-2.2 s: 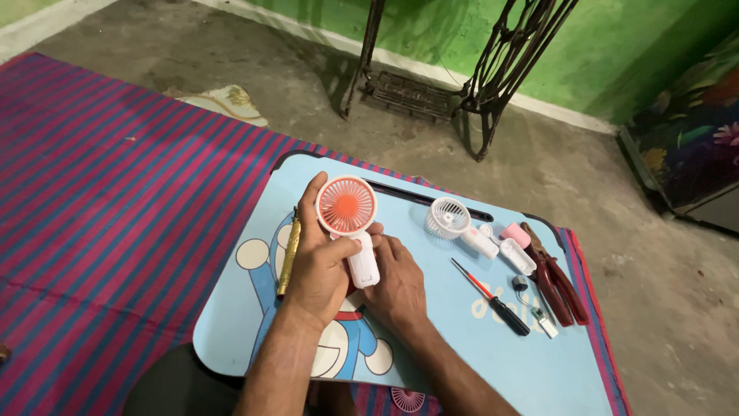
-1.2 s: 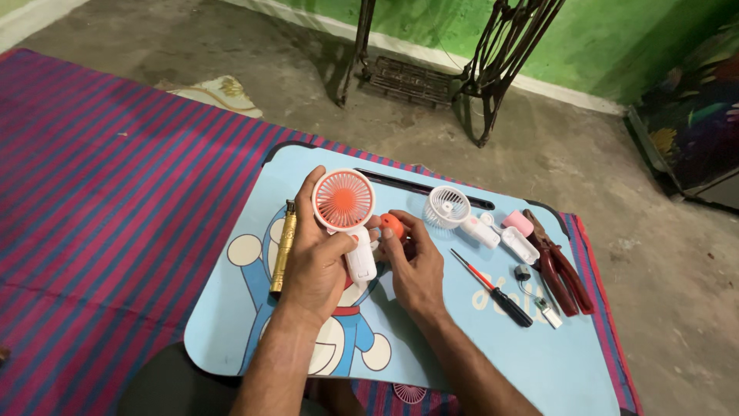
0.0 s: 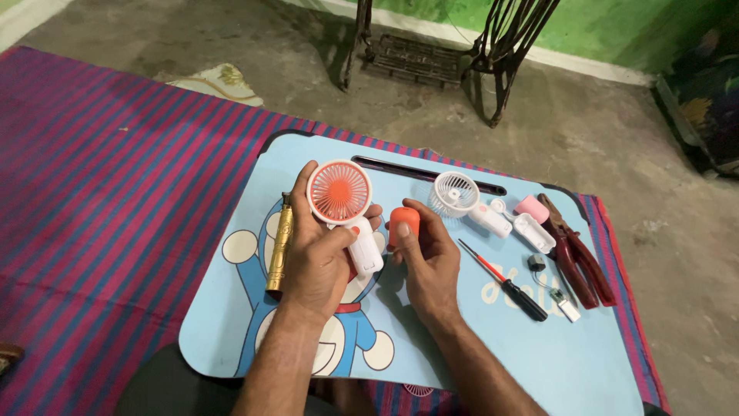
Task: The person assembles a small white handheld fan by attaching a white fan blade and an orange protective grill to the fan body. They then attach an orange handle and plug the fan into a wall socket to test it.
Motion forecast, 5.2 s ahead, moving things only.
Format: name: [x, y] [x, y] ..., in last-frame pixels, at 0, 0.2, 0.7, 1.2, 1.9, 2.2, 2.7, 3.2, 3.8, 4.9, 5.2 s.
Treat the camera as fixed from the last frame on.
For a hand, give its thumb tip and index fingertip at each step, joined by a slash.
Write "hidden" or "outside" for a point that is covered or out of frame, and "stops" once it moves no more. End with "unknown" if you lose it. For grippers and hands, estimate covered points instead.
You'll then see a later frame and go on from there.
orange fan handle sleeve: [404, 225] [406, 227] [430, 245] [416, 245] [402, 248] [401, 247] [399, 245] stops
left hand: [349, 233]/[315, 162] [351, 222]/[316, 164] [357, 216]/[313, 170] [350, 209]/[301, 175] [350, 209]/[297, 171] [353, 211]/[299, 173] [356, 212]/[302, 174] [356, 211]/[304, 175] [353, 209]/[315, 175] [357, 207]/[328, 176] [357, 207]/[328, 179]
right hand: [402, 227]/[404, 205] [401, 229]/[408, 209] [426, 249]/[434, 228] [411, 265]/[421, 231] [393, 271]/[408, 232] [397, 268]/[409, 229] [401, 264]/[410, 233] [401, 264]/[411, 233] [402, 265]/[413, 233] stops

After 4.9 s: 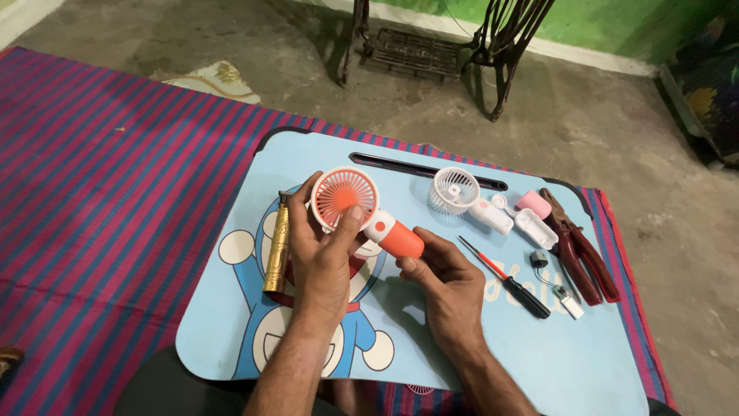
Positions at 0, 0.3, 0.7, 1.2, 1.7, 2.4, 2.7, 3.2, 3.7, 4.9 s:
white handheld fan with orange grill: [353, 208] [353, 208] [356, 210] [355, 209] [361, 209] [363, 221] [368, 223] [374, 230] [380, 233] [384, 236]
orange fan handle sleeve: [402, 242] [402, 242] [403, 242] [401, 241] [403, 245] [415, 247] [417, 254] [408, 265] [409, 270] [406, 275]
left hand: [354, 209]/[325, 178] [355, 209]/[326, 180] [359, 211]/[332, 183] [357, 210]/[325, 176] [348, 210]/[330, 169] [351, 209]/[344, 176] [351, 214]/[349, 180] [379, 219]/[360, 182] [370, 213]/[364, 184] [350, 211]/[365, 185]
right hand: [406, 263]/[415, 233] [406, 263]/[416, 233] [406, 263]/[417, 233] [403, 262]/[414, 231] [409, 258]/[412, 233] [407, 260]/[417, 237] [398, 263]/[410, 231] [393, 260]/[382, 251] [400, 256]/[383, 256] [399, 264]/[385, 265]

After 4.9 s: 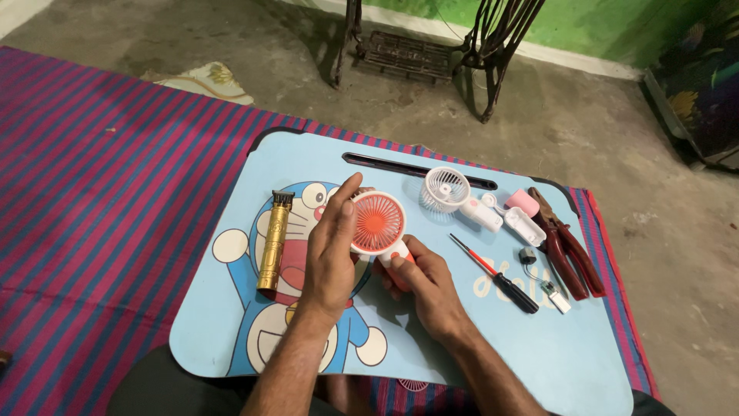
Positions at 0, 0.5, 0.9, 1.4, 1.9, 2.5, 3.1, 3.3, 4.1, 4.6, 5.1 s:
white handheld fan with orange grill: [380, 231] [382, 227] [380, 232] [395, 239] [401, 254] [415, 248] [413, 249] [414, 249] [428, 213] [429, 193] [404, 185]
orange fan handle sleeve: [402, 269] [404, 267] [404, 266] [415, 287] [424, 303] [439, 297] [440, 299] [443, 298] [453, 271] [461, 255] [452, 231]
left hand: [346, 206]/[361, 180] [344, 204]/[362, 186] [342, 212]/[357, 191] [360, 249]/[352, 208] [372, 267]/[356, 215] [394, 256]/[371, 199] [398, 259]/[373, 203] [401, 258]/[376, 204] [421, 211]/[407, 175] [429, 190]/[403, 159] [405, 188]/[381, 165]
right hand: [395, 258]/[381, 260] [396, 254]/[381, 253] [397, 256]/[382, 254] [412, 267]/[392, 266] [418, 284]/[395, 278] [434, 280]/[408, 269] [430, 284]/[407, 262] [431, 285]/[409, 266] [443, 248]/[423, 242] [448, 227]/[421, 218] [432, 212]/[406, 205]

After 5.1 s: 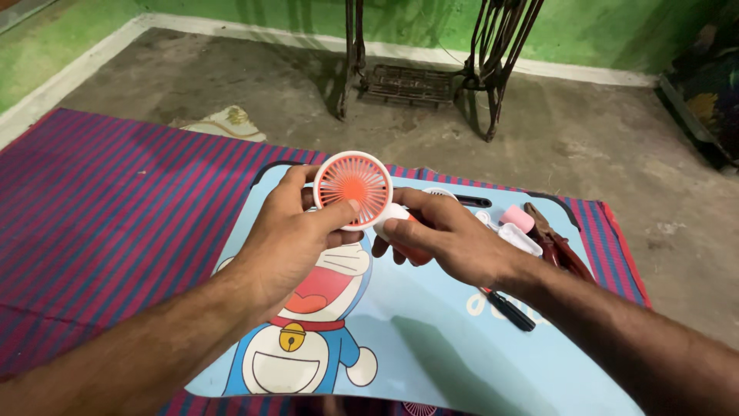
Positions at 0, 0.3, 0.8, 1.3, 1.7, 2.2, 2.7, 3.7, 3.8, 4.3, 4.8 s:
white handheld fan with orange grill: [360, 198] [356, 189] [350, 177] [338, 145] [330, 120] [325, 72] outside hidden hidden hidden hidden
orange fan handle sleeve: [411, 242] [408, 230] [406, 208] [391, 175] [382, 149] [372, 103] outside hidden hidden hidden hidden
left hand: [355, 201]/[342, 180] [351, 193]/[334, 169] [349, 178]/[334, 163] [340, 140]/[326, 129] [335, 114]/[324, 105] [329, 60]/[318, 53] outside unknown
right hand: [385, 223]/[369, 218] [380, 210]/[368, 209] [371, 201]/[362, 184] [363, 155]/[352, 157] [357, 131]/[346, 128] [351, 82]/[338, 85] outside unknown

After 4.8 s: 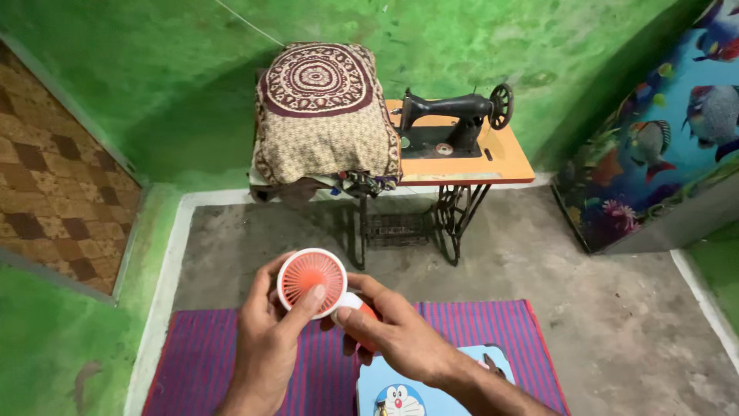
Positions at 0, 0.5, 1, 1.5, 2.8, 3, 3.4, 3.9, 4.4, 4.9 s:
white handheld fan with orange grill: [319, 288] [302, 286] [286, 286] [306, 226] [341, 144] [345, 131] [347, 112] [353, 92] [362, 63] [366, 52]
orange fan handle sleeve: [366, 322] [342, 331] [325, 335] [332, 276] [373, 171] [371, 157] [379, 137] [385, 112] [395, 76] [402, 70]
left hand: [314, 292]/[299, 260] [286, 289]/[281, 251] [260, 292]/[257, 251] [286, 231]/[285, 199] [330, 137]/[337, 126] [334, 122]/[345, 112] [332, 101]/[351, 89] [346, 81]/[359, 64] [357, 55]/[365, 40] [360, 34]/[363, 20]
right hand: [342, 311]/[332, 284] [323, 307]/[313, 286] [307, 310]/[312, 271] [318, 250]/[321, 218] [355, 173]/[362, 137] [358, 160]/[365, 122] [360, 141]/[370, 108] [363, 118]/[380, 88] [374, 84]/[386, 57] [382, 72]/[388, 66]

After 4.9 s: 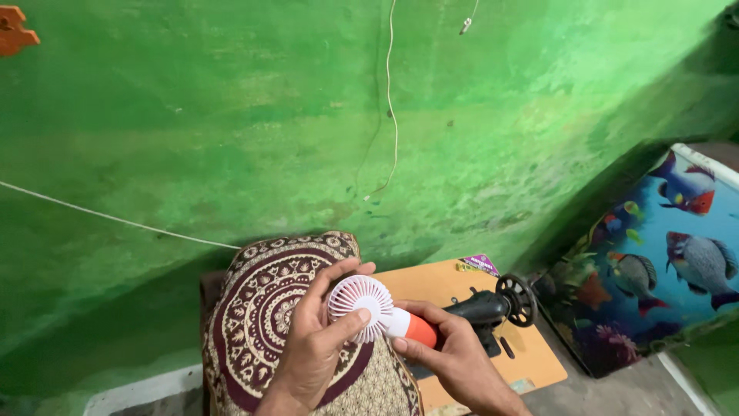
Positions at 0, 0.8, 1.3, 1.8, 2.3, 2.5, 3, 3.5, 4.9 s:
white handheld fan with orange grill: [366, 311] [364, 238] [379, 234] [392, 213] [393, 211] [396, 208] [397, 207] [396, 208] [389, 164]
orange fan handle sleeve: [420, 332] [416, 253] [430, 252] [437, 237] [434, 237] [436, 235] [436, 233] [436, 232] [425, 191]
left hand: [365, 310]/[358, 262] [368, 227]/[362, 206] [384, 231]/[374, 196] [399, 209]/[381, 181] [396, 213]/[384, 180] [399, 213]/[385, 180] [400, 213]/[387, 178] [400, 215]/[386, 180] [398, 182]/[378, 154]
right hand: [394, 343]/[390, 309] [391, 262]/[400, 237] [408, 257]/[415, 234] [414, 238]/[426, 214] [417, 235]/[427, 213] [417, 232]/[428, 212] [418, 231]/[429, 212] [414, 234]/[432, 201] [442, 178]/[456, 148]

